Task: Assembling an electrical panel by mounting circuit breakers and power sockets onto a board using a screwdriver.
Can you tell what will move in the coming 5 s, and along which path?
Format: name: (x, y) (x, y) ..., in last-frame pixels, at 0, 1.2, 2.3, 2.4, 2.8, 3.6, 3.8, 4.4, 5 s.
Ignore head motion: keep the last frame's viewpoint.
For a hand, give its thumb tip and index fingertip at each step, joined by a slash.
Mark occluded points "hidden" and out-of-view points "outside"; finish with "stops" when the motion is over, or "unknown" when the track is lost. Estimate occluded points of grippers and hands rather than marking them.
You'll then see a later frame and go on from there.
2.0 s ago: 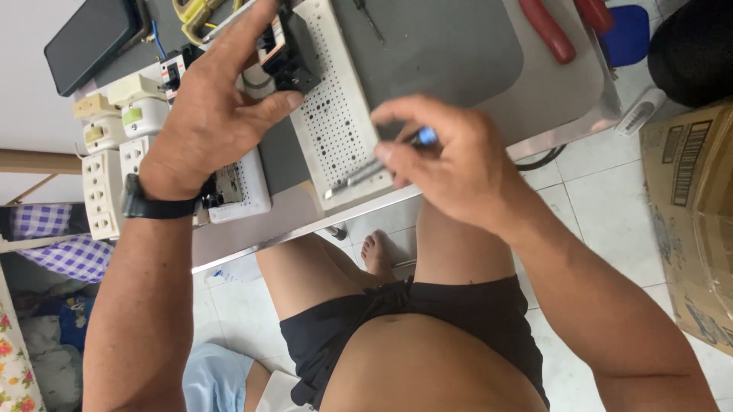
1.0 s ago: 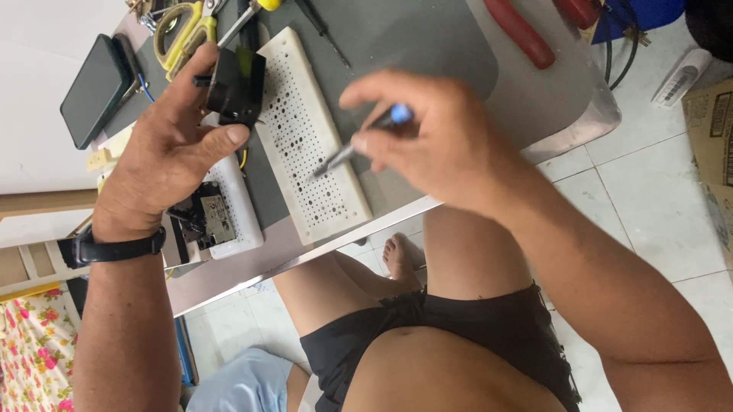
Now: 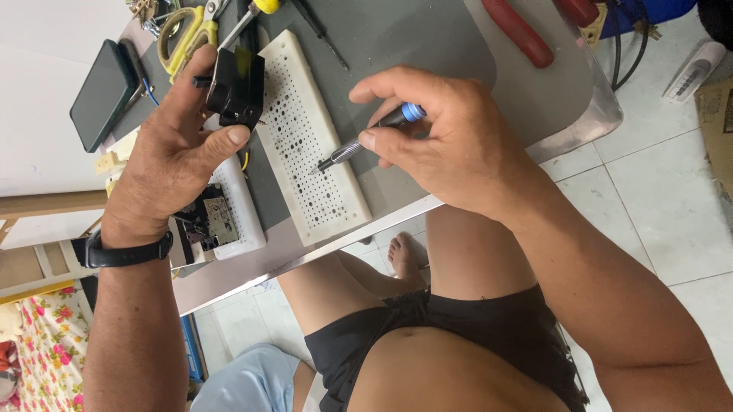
black circuit breaker with white and orange label: (236, 87) (263, 97) (262, 93) (263, 93) (262, 93) (266, 95) (265, 107) (268, 127) (213, 117)
precision screwdriver with blue cap: (369, 138) (351, 108) (345, 114) (346, 114) (349, 116) (358, 133) (342, 165) (272, 249) (308, 252)
white perforated mounting board: (308, 140) (308, 140) (308, 140) (308, 140) (308, 140) (308, 140) (308, 140) (292, 162) (296, 157)
left hand: (238, 135)/(209, 48) (276, 144)/(232, 67) (274, 137)/(226, 63) (276, 138)/(229, 62) (276, 137)/(230, 62) (280, 134)/(231, 58) (275, 145)/(232, 59) (284, 174)/(244, 84) (240, 162)/(182, 73)
right hand: (371, 137)/(355, 106) (360, 101)/(348, 77) (352, 113)/(343, 91) (353, 113)/(344, 91) (357, 114)/(351, 93) (359, 112)/(352, 101) (341, 160)/(328, 141) (295, 242)/(290, 244) (332, 252)/(325, 245)

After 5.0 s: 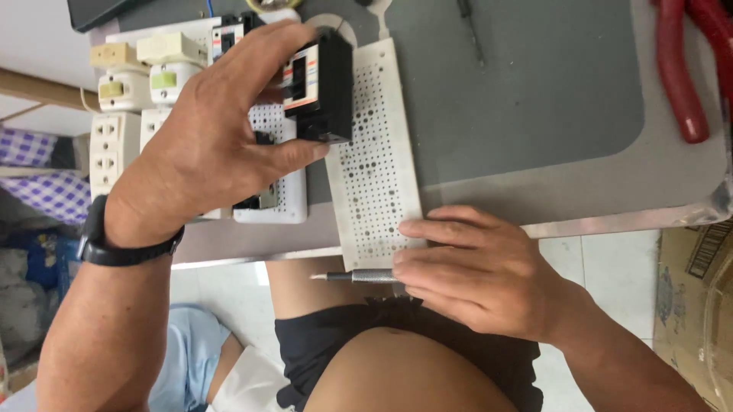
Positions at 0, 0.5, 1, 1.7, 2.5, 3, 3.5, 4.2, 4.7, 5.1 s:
black circuit breaker with white and orange label: (320, 89) (320, 91) (328, 89) (334, 92) (348, 100) (350, 100) (353, 102) (349, 100) (357, 106) (342, 94)
precision screwdriver with blue cap: (378, 276) (551, 117) (557, 118) (556, 117) (558, 112) (558, 114) (562, 118) (539, 89) (497, 61) (463, 95)
left hand: (322, 149)/(312, 26) (309, 155)/(309, 37) (314, 146)/(313, 38) (320, 150)/(319, 43) (340, 159)/(348, 58) (345, 156)/(350, 58) (352, 153)/(347, 62) (351, 158)/(324, 37) (363, 156)/(346, 60) (361, 149)/(311, 37)
right hand: (404, 283)/(404, 276) (584, 138)/(612, 106) (590, 136)/(610, 104) (593, 134)/(619, 101) (599, 133)/(620, 96) (601, 130)/(623, 96) (598, 131)/(627, 96) (548, 74)/(599, 77) (506, 88)/(522, 67) (470, 131)/(475, 118)

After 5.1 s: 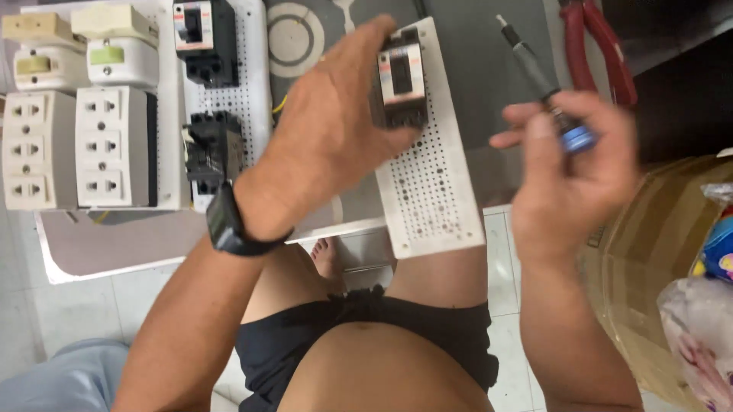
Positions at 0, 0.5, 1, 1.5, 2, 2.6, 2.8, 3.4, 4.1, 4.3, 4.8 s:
black circuit breaker with white and orange label: (403, 80) (383, 52) (395, 53) (393, 58) (390, 71) (423, 90) stops
precision screwdriver with blue cap: (542, 82) (495, 124) (579, 97) (592, 100) (593, 102) (593, 103) (592, 105) (629, 129) (535, 130) stops
white perforated mounting board: (425, 142) (413, 151) stops
left hand: (412, 135)/(382, 21) (399, 107)/outside (406, 98)/(404, 46) (402, 104)/(398, 50) (401, 117)/(379, 25) (437, 152)/(414, 50) (434, 149)/(413, 62) (421, 144)/(414, 56) (429, 143)/(418, 57) (427, 141)/(417, 49) (430, 144)/(417, 56)
right hand: (541, 115)/(558, 102) (490, 161)/(492, 138) (596, 116)/(585, 97) (608, 118)/(600, 98) (613, 119)/(602, 97) (616, 119)/(603, 104) (606, 121)/(601, 107) (626, 126)/(605, 114) (574, 112)/(545, 113) (568, 120)/(538, 116) (570, 120)/(540, 120)

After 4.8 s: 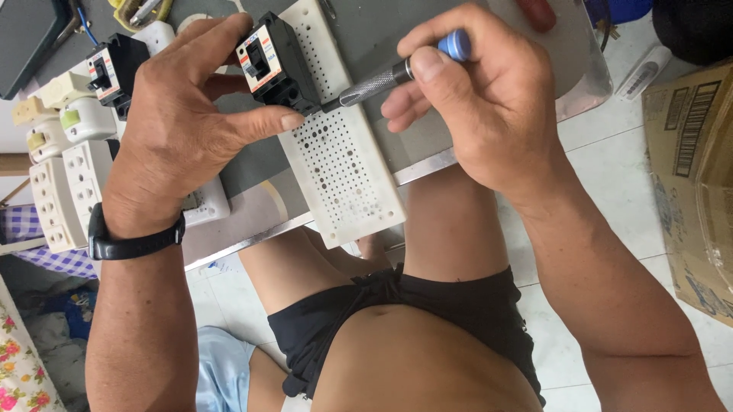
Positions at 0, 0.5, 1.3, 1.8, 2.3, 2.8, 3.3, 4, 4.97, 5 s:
black circuit breaker with white and orange label: (277, 65) (277, 67) (280, 67) (274, 72) (271, 70) (279, 70) (259, 114) (253, 113) (294, 71) (294, 70)
precision screwdriver with blue cap: (389, 78) (388, 102) (383, 70) (289, 72) (240, 105) (267, 104) hidden hidden outside outside
left hand: (295, 124)/(269, 28) (294, 127)/(247, 18) (305, 118)/(250, 21) (305, 117)/(243, 22) (306, 119)/(244, 23) (311, 121)/(245, 22) (289, 109)/(254, 67) (288, 112)/(242, 49) (324, 125)/(245, 23) (324, 125)/(246, 23)
right hand: (419, 51)/(407, 58) (410, 99)/(404, 89) (398, 62)/(412, 35) (255, 67)/(281, 61) (226, 130)/(239, 96) (256, 126)/(278, 91) (230, 94)/(176, 116) (231, 114)/(243, 75) outside outside

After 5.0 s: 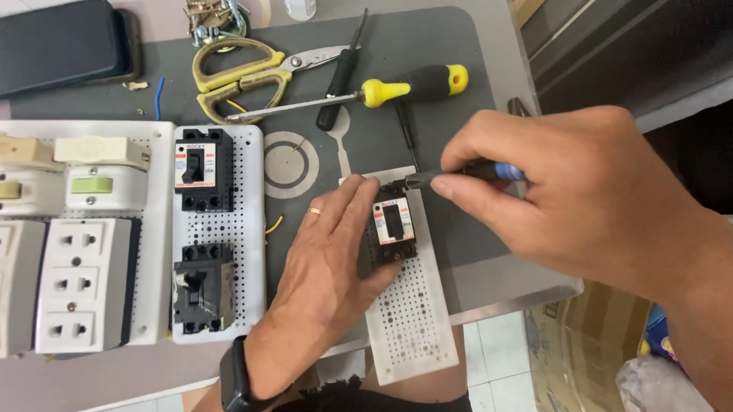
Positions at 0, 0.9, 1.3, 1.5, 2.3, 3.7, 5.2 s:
precision screwdriver with blue cap: (464, 175) (405, 166) (397, 173) (395, 179) (397, 153) (385, 175) (392, 174)
left hand: (395, 268)/(370, 181) (395, 271)/(369, 183) (393, 270)/(358, 177) (390, 269)/(351, 171) (388, 263)/(364, 180) (387, 265)/(367, 185) (388, 268)/(368, 184)
right hand: (445, 176)/(465, 185) (403, 178)/(416, 141) (394, 167)/(430, 126) (391, 175)/(434, 128) (415, 146)/(441, 128) (396, 164)/(439, 148) (406, 174)/(436, 141)

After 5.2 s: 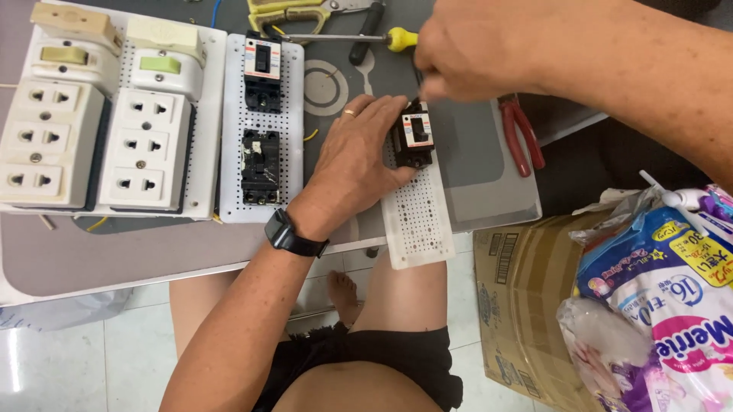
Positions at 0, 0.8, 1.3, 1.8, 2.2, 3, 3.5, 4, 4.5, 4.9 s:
precision screwdriver with blue cap: (418, 98) (417, 98) (416, 100) (415, 102) (415, 99) (455, 151) (439, 158) hidden hidden hidden
right hand: (430, 98)/(455, 73) (418, 86)/(464, 65) (427, 111)/(469, 83) (428, 99)/(441, 74) (426, 86)/(452, 76) (471, 146)/(480, 156) (469, 149)/(459, 155) (449, 154)/(484, 153) (464, 143)/(472, 144) (465, 154)/(462, 155)

